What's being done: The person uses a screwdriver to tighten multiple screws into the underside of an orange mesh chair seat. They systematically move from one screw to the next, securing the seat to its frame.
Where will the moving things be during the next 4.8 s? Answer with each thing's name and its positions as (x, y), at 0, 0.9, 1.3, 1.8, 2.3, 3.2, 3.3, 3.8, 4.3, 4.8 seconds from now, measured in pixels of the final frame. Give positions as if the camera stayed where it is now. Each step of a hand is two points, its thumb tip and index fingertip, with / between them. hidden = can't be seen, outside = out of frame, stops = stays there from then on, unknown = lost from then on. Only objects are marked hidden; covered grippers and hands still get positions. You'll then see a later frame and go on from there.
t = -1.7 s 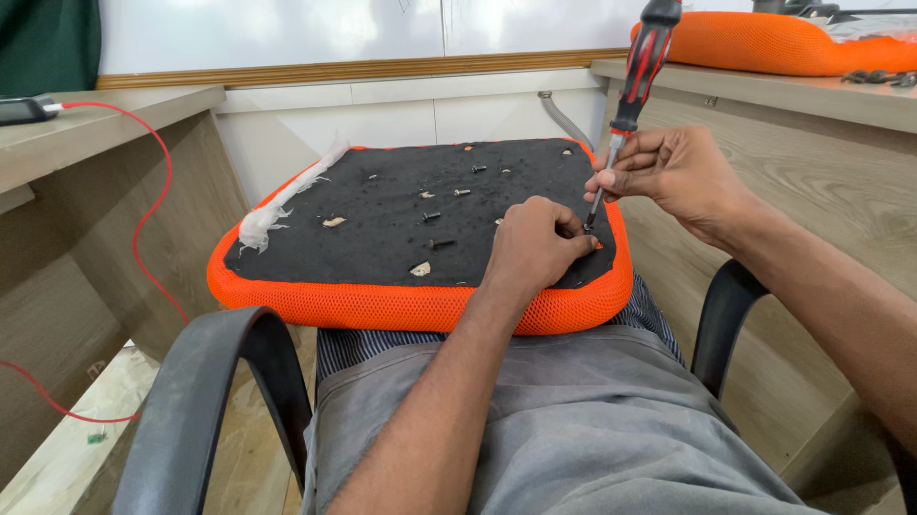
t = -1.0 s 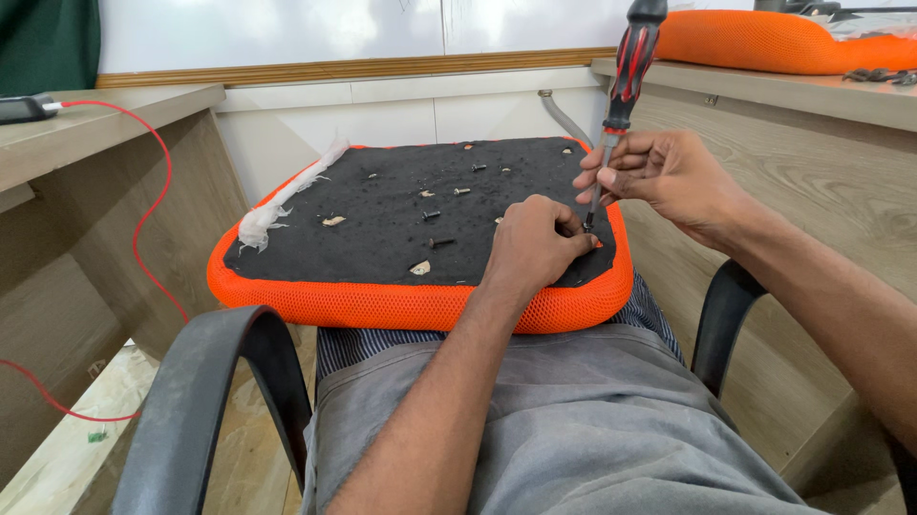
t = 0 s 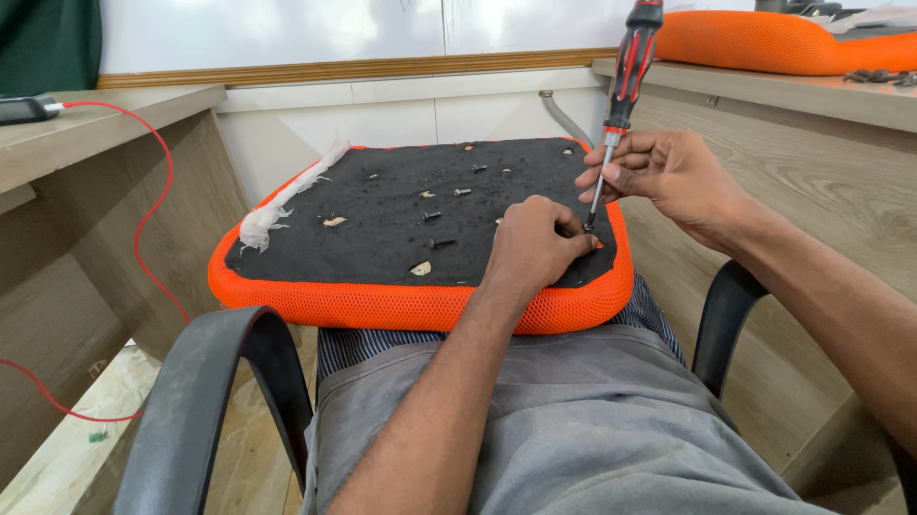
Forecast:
right hand: (606, 172)/(590, 164) (603, 177)/(602, 171) (603, 177)/(601, 171) (605, 178)/(598, 170) (607, 175)/(595, 166) (604, 182)/(606, 170) (606, 181)/(594, 166) (606, 177)/(600, 174) (608, 180)/(598, 171) (601, 187)/(608, 177)

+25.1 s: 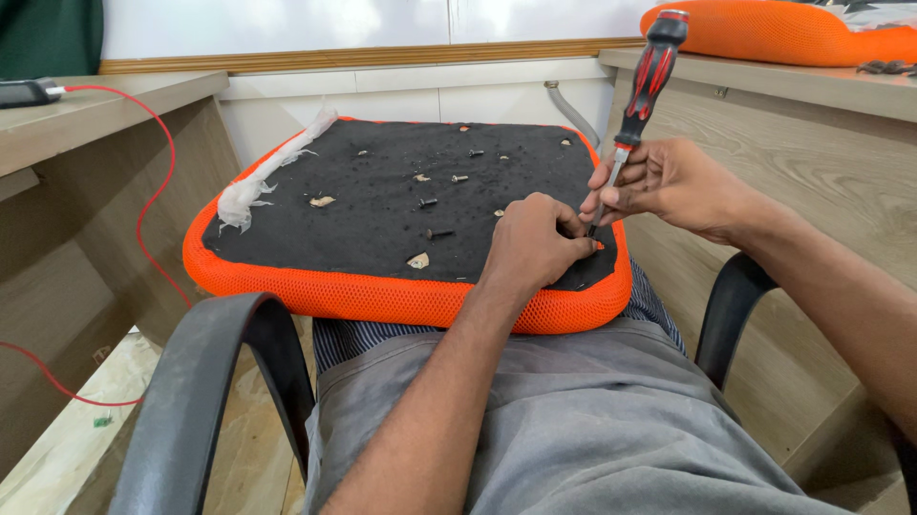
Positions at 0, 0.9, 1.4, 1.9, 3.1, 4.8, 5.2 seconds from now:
right hand: (605, 194)/(596, 186) (607, 186)/(604, 180) (606, 188)/(603, 175) (612, 183)/(599, 169) (611, 188)/(602, 171) (599, 191)/(599, 158) (606, 186)/(607, 162)

